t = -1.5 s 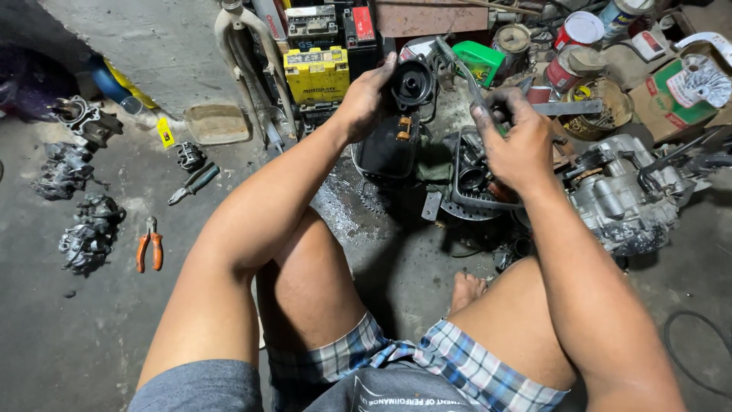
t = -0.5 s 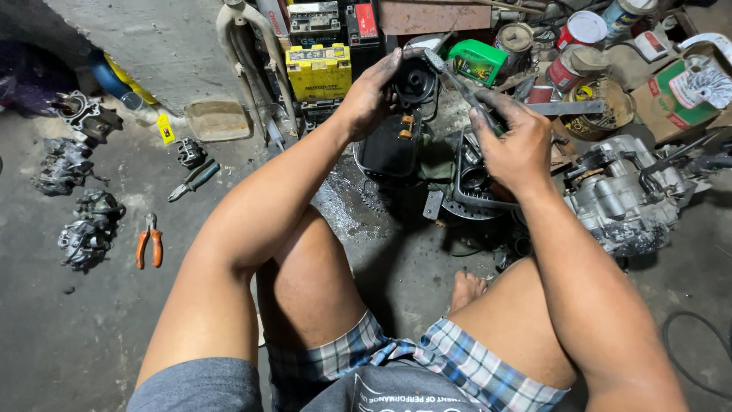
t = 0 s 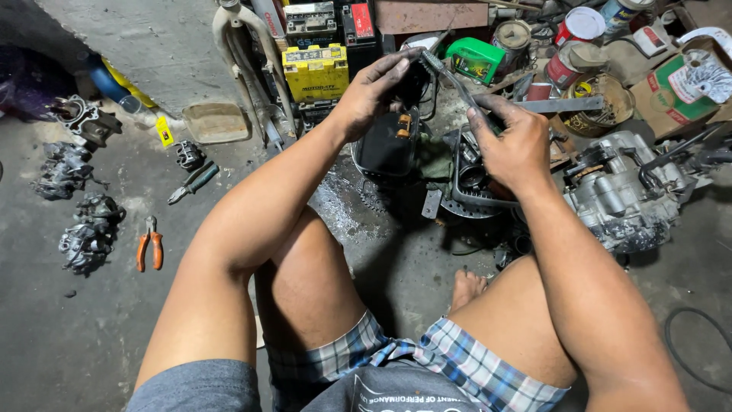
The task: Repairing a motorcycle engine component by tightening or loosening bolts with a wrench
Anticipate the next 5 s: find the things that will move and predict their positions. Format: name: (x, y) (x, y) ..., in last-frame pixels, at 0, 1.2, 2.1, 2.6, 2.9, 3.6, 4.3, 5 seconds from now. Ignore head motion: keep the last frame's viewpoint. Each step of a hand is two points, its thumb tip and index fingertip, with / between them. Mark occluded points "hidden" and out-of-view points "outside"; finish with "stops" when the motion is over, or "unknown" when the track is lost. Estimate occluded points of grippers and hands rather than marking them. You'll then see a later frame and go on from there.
round black engine part: (411, 79) (405, 79) (397, 69) stops
green-handled cleaning brush: (463, 92) (460, 112) (462, 100) (461, 108) (471, 88) (463, 100) (463, 101) (465, 89)
left hand: (405, 66)/(418, 54) (417, 97)/(422, 63) (406, 94)/(396, 27) (405, 96)/(397, 27) (408, 97)/(399, 28) (406, 95)/(396, 27) (406, 95)/(397, 30) (386, 47)/(395, 41)
right hand: (477, 116)/(479, 100) (473, 127)/(477, 128) (478, 122)/(482, 107) (474, 125)/(481, 113) (481, 109)/(490, 94) (477, 118)/(484, 104) (477, 120)/(483, 106) (481, 111)/(485, 97)

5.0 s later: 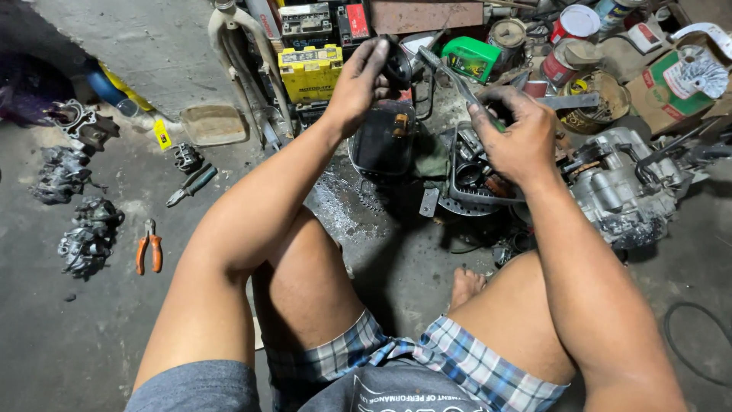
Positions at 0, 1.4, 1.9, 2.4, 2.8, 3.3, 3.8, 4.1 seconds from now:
round black engine part: (397, 65) (409, 74) (392, 64) (395, 68) (400, 73) stops
green-handled cleaning brush: (462, 88) (464, 116) (462, 90) (465, 86) (459, 93) (461, 97) (459, 91) (457, 93)
left hand: (384, 47)/(392, 41) (388, 56)/(403, 45) (396, 70)/(384, 44) (397, 66)/(392, 47) (408, 76)/(409, 51) (409, 83)/(409, 57) (407, 69)/(400, 49) (389, 52)/(407, 52)
right hand: (479, 111)/(483, 96) (469, 121)/(473, 112) (476, 117)/(484, 103) (477, 112)/(480, 93) (476, 114)/(478, 98) (476, 117)/(477, 109) (474, 115)/(475, 96) (477, 114)/(477, 95)

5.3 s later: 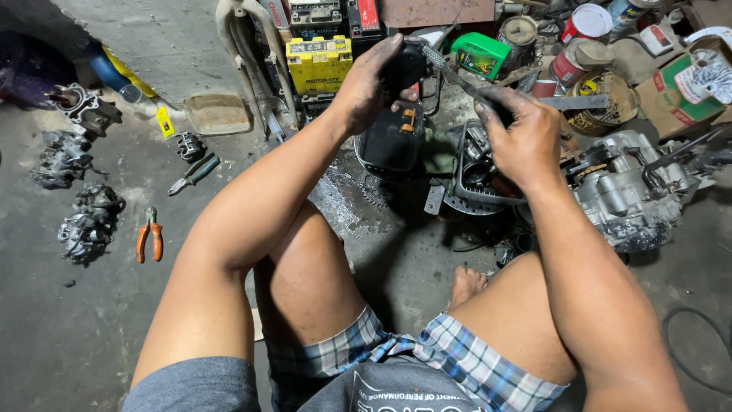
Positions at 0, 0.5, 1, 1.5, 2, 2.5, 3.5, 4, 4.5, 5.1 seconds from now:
round black engine part: (405, 68) (407, 70) (420, 78) (396, 65) (399, 118) (395, 111) (388, 99) (391, 96) (401, 100) (402, 100)
green-handled cleaning brush: (465, 86) (456, 93) (465, 88) (471, 92) (451, 123) (425, 151) (437, 131) (435, 121) (439, 120) (448, 121)
left hand: (394, 38)/(416, 46) (401, 47)/(416, 49) (409, 48)/(428, 57) (375, 33)/(405, 54) (397, 135)/(400, 111) (379, 149)/(386, 128) (390, 106)/(386, 91) (382, 70)/(392, 87) (412, 83)/(410, 84) (413, 87)/(414, 85)
right hand: (485, 109)/(486, 94) (471, 120)/(476, 105) (477, 108)/(469, 104) (482, 115)/(487, 98) (469, 139)/(471, 129) (435, 169)/(439, 146) (444, 147)/(455, 138) (451, 138)/(452, 119) (449, 139)/(453, 129) (464, 133)/(466, 118)

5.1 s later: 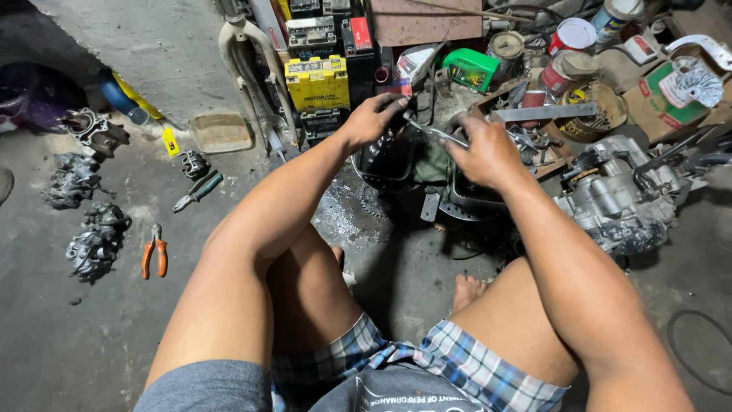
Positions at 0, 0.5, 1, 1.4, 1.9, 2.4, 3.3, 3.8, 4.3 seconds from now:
round black engine part: (396, 116) (398, 103) (405, 111) (406, 99) (410, 99) (413, 97) (408, 99) (405, 96) (402, 90)
green-handled cleaning brush: (440, 134) (437, 142) (451, 135) (446, 116) (444, 129) (445, 138) (460, 123) (443, 130) (446, 136)
left hand: (406, 103)/(407, 101) (407, 96)/(404, 87) (412, 106)/(411, 98) (405, 87)/(409, 84) (405, 90)/(409, 85) (410, 91)/(412, 83) (417, 101)/(418, 84) (411, 93)/(411, 81) (413, 96)/(411, 74)
right hand: (455, 144)/(457, 130) (437, 154)/(450, 153) (458, 138)/(464, 138) (455, 129)/(459, 120) (449, 141)/(452, 128) (447, 152)/(450, 140) (462, 135)/(467, 129) (447, 145)/(451, 126) (441, 146)/(459, 132)

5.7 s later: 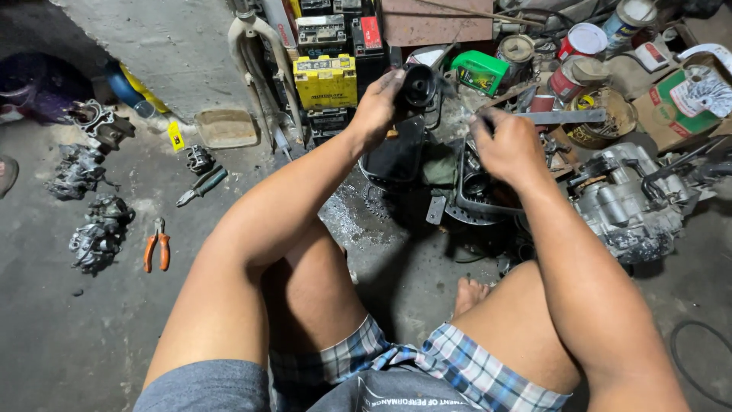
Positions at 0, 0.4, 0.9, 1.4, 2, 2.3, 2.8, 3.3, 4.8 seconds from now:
round black engine part: (419, 87) (420, 90) (417, 85) (420, 89) (419, 86) (413, 84) (403, 80) (412, 77) (422, 76)
left hand: (399, 75)/(412, 74) (401, 75)/(417, 77) (410, 78)/(415, 72) (426, 116)/(426, 69) (424, 109)/(420, 63) (411, 90)/(411, 62) (383, 61)/(408, 75) (415, 97)/(412, 61) (423, 100)/(419, 53)
right hand: (476, 121)/(484, 117) (467, 123)/(471, 103) (467, 130)/(474, 120) (470, 131)/(477, 123) (469, 129)/(475, 118) (469, 126)/(477, 111) (470, 123)/(470, 99) (469, 126)/(474, 115) (473, 123)/(479, 114)

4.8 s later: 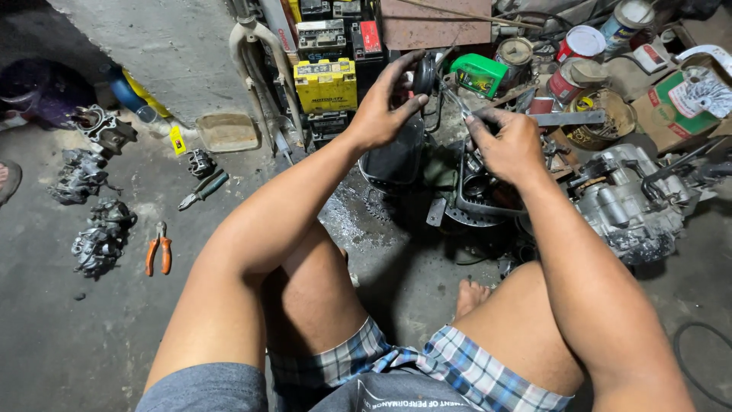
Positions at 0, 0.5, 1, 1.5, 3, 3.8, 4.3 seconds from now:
green-handled cleaning brush: (464, 111) (455, 106) (461, 109) (461, 112) (436, 152) stops
left hand: (424, 101)/(419, 54) (397, 66)/(410, 94) (414, 78)/(415, 79) (424, 106)/(416, 61) (396, 152)/(403, 143) (395, 146)/(402, 128) (390, 148)/(397, 133)
right hand: (474, 123)/(480, 115) (466, 125)/(472, 108) (470, 127)/(477, 115) (470, 128)/(474, 114) (447, 169)/(450, 155) stops

